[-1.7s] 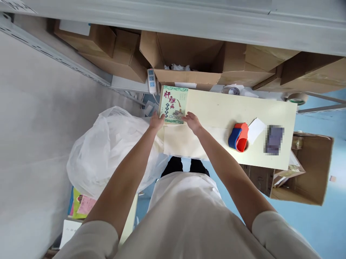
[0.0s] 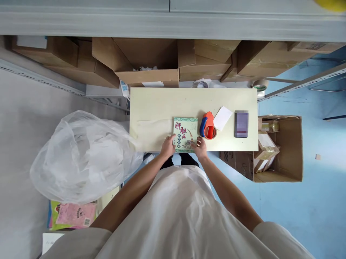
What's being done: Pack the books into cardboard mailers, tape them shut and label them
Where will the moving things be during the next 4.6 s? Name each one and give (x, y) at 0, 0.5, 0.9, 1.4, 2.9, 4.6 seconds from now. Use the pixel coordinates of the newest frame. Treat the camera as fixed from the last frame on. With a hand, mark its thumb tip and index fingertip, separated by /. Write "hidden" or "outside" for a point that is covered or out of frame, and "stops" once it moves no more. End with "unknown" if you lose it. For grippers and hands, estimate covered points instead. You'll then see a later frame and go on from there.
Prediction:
green book with Chinese title: (185, 135) (184, 135) (194, 131) (179, 130) (173, 126) (149, 104)
translucent white wrapping sheet: (162, 135) (162, 135) (173, 136) (170, 132) (170, 125) (149, 106)
left hand: (174, 146)/(176, 135) (180, 151)/(184, 138) (193, 148)/(197, 136) (169, 135)/(172, 139) (163, 132)/(165, 128) (129, 108)/(133, 108)
right hand: (191, 144)/(195, 139) (189, 141)/(190, 139) (196, 141)/(200, 137) (173, 141)/(172, 136) (170, 139)/(175, 133) (152, 121)/(158, 110)

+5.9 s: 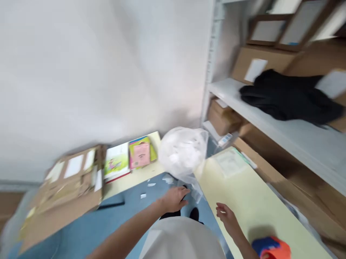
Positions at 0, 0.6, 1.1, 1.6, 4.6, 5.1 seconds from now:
brown cardboard mailer box: hidden hidden hidden hidden (106, 176) (126, 174)
small flattened carton with white labels: (69, 176) (69, 176) (69, 176) (61, 177) (9, 188) (9, 194)
right hand: (216, 209)/(215, 205) (146, 211)/(147, 206) (79, 220)/(90, 207) (72, 193)/(81, 189) (103, 202)/(116, 194) unknown

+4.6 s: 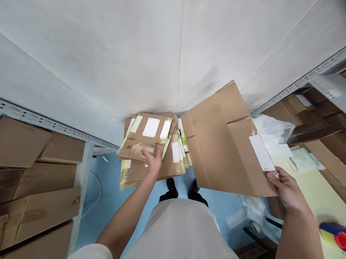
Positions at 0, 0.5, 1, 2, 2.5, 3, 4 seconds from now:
brown cardboard mailer box: (227, 147) (261, 152) outside outside outside outside outside
small flattened carton with white labels: (147, 137) (175, 145) hidden hidden hidden hidden hidden
left hand: (161, 151)/(146, 148) (227, 140)/(221, 142) (338, 148)/(325, 146) outside outside outside outside

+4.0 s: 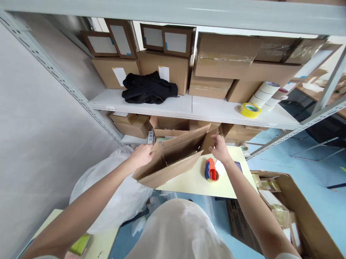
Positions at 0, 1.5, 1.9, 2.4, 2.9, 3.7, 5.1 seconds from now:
brown cardboard mailer box: (177, 156) (185, 157) (186, 159) (185, 158) (185, 158) (186, 161) (185, 170)
left hand: (154, 152)/(152, 154) (159, 164)/(166, 160) (154, 188)/(165, 165) (163, 168)/(162, 159) (168, 164)/(154, 130) (168, 171)/(165, 155) (169, 172)/(166, 160)
right hand: (210, 147)/(210, 137) (218, 162)/(207, 162) (221, 173)/(207, 168) (209, 164)/(210, 154) (207, 162)/(210, 147) (207, 163)/(207, 146) (203, 170)/(205, 157)

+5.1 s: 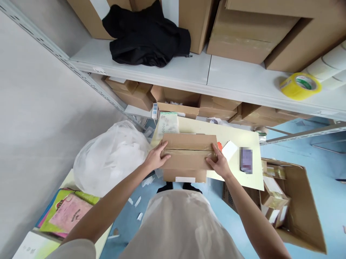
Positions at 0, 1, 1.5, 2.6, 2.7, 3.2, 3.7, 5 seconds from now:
brown cardboard mailer box: (188, 155) (188, 148) (191, 148) (193, 155) (197, 155) (197, 156) (197, 157) (202, 159)
orange and blue tape dispenser: (220, 146) (220, 146) (222, 158) (251, 151) (232, 143) (222, 149) (219, 150) (209, 153)
left hand: (169, 156)/(167, 142) (200, 162)/(202, 140) (201, 156)/(201, 140) (207, 174)/(208, 148) (208, 175)/(213, 152) (212, 167)/(211, 147) (206, 144)/(206, 146) (175, 149)/(172, 141)
right hand: (207, 159)/(213, 144) (229, 165)/(227, 160) (221, 169)/(216, 164) (263, 157)/(264, 166) (246, 143)/(250, 155) (228, 143)/(234, 152) (225, 146)/(231, 153) (214, 149)/(224, 155)

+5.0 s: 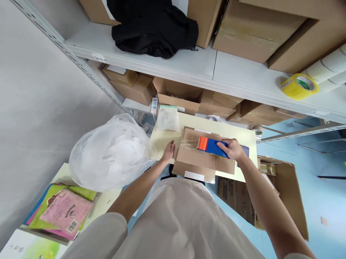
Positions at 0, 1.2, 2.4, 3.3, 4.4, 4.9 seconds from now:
brown cardboard mailer box: (203, 154) (197, 151) (190, 149) (187, 150) (193, 152) (196, 143)
orange and blue tape dispenser: (213, 147) (235, 152) (224, 155) (244, 159) (225, 161) (225, 161)
left hand: (177, 143)/(174, 136) (180, 162)/(177, 133) (220, 171)/(218, 154) (224, 161)/(216, 158) (184, 139)/(176, 127) (160, 140)/(165, 133)
right hand: (218, 143)/(227, 150) (242, 149)/(246, 155) (229, 152)/(230, 152) (247, 169)/(245, 167) (207, 163)/(218, 147) (224, 161)/(225, 147)

